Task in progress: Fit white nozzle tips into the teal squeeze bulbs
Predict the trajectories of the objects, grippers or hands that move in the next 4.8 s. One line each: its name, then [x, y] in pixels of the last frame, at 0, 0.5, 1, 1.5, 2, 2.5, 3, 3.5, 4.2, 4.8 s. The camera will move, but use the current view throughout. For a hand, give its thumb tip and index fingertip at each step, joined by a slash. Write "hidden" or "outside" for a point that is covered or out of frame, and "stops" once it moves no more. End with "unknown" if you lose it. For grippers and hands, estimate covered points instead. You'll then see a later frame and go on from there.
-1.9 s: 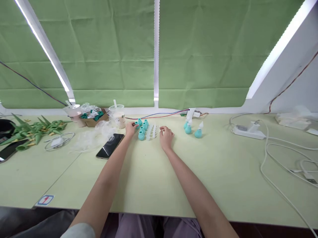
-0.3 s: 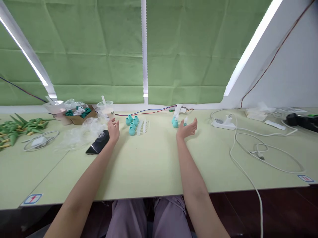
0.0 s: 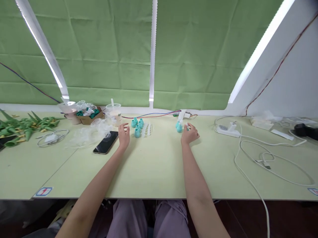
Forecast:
teal squeeze bulb: [188, 130] [142, 132] [137, 136] [131, 130] stops
white nozzle tip: hidden [147, 128] [144, 131] [158, 128] [162, 129] [162, 130] [161, 130] [145, 131] stops
left hand: [128, 126]/[129, 124] [144, 134]/[143, 126] [143, 135]/[142, 134] [130, 126]/[129, 127] [133, 123]/[132, 123] [132, 124]/[131, 123] [132, 122]/[128, 117] [146, 133]/[145, 128] [143, 133]/[144, 131] [144, 133]/[145, 131]
right hand: [188, 125]/[188, 124] [149, 126]/[148, 125] [144, 130]/[144, 129] [157, 128]/[158, 125] [161, 127]/[161, 125] [163, 127]/[162, 127] [160, 128]/[159, 127] [146, 130]/[145, 129] stops

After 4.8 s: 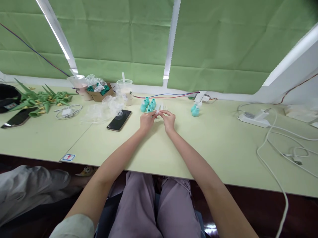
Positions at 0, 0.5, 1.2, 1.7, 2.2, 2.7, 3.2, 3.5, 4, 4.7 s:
right hand: [160, 111]/[159, 111] [161, 112]/[161, 112] [173, 109]/[173, 110] [166, 112]/[165, 113] stops

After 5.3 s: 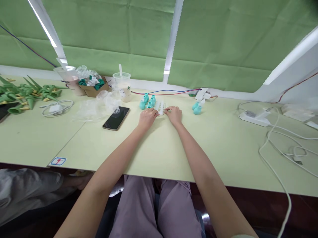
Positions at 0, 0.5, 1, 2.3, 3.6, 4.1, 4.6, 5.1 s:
teal squeeze bulb: [142, 105] [142, 105] [142, 105] [142, 104] [153, 113] [153, 114] [153, 113] [148, 108]
white nozzle tip: [158, 114] [158, 114] [155, 113] [156, 115] [158, 108] [157, 109] [158, 106] [150, 100]
left hand: [159, 114]/[157, 114] [158, 114]/[157, 114] [156, 110]/[155, 110] [142, 105]/[139, 102] [156, 113]/[156, 112] [155, 115]/[155, 112] [156, 113]/[155, 110] [149, 106]/[149, 103]
right hand: [166, 111]/[165, 111] [169, 107]/[166, 104] [158, 112]/[155, 109] [169, 107]/[167, 109] [160, 111]/[158, 110] [160, 111]/[158, 112] [162, 107]/[161, 108] [177, 108]/[175, 109]

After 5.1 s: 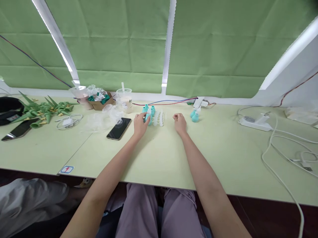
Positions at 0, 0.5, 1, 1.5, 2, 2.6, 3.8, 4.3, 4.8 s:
white nozzle tip: [150, 111] [141, 112] [141, 111] [143, 110] [142, 110] [156, 116] [154, 121] [155, 127] [154, 127]
left hand: [148, 116]/[148, 114] [142, 113]/[141, 111] [143, 113]/[142, 111] [144, 113]/[143, 110] [143, 111]/[141, 109] [155, 118]/[154, 114] [143, 111]/[142, 111] [145, 113]/[142, 111] [143, 112]/[138, 109]
right hand: [175, 117]/[173, 118] [168, 119]/[167, 120] [170, 118]/[167, 118] [171, 118]/[168, 117] [171, 116]/[169, 114] [155, 115]/[154, 112] [154, 124]/[151, 120] [153, 127]/[154, 123] [153, 127]/[154, 122]

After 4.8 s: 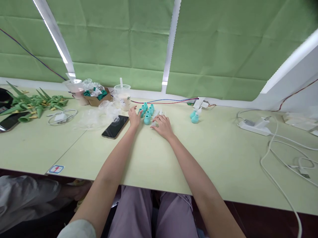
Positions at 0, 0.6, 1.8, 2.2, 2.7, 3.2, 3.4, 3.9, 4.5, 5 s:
teal squeeze bulb: [195, 119] [196, 116] [182, 115] [163, 121] [161, 123] [161, 124] [156, 121] [137, 116] [138, 117] [139, 118]
white nozzle tip: [198, 112] [199, 109] [178, 112] [167, 114] [170, 118] [171, 119] [178, 115] [174, 122] [170, 123] [170, 119]
left hand: [142, 110]/[137, 107] [135, 109]/[134, 107] [139, 111]/[139, 106] [161, 121]/[160, 111] [162, 126]/[162, 124] [165, 125]/[163, 123] [161, 120]/[158, 118] [139, 112]/[136, 111] [141, 115]/[139, 114] [164, 122]/[162, 118]
right hand: [151, 126]/[153, 122] [195, 113]/[207, 109] [180, 116]/[179, 111] [164, 116]/[162, 113] [167, 119]/[165, 114] [169, 120]/[171, 118] [174, 117]/[177, 116] [172, 122]/[172, 121] [170, 123]/[170, 122] [173, 117]/[173, 119]

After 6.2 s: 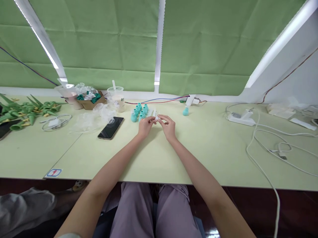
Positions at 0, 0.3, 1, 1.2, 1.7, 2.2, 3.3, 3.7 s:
white nozzle tip: [157, 118] [157, 119] [158, 120] [158, 120] [153, 120] [154, 124] stops
left hand: [156, 120]/[157, 120] [155, 120]/[157, 121] [155, 121]/[157, 122] [155, 121]/[156, 121] [152, 119]/[155, 119] [154, 124]/[154, 124] [154, 124]/[155, 124] [151, 118]/[151, 116]
right hand: [159, 119]/[158, 116] [159, 119]/[158, 118] [160, 119]/[160, 119] [160, 119]/[160, 119] [168, 117]/[167, 117] [159, 118]/[158, 119] stops

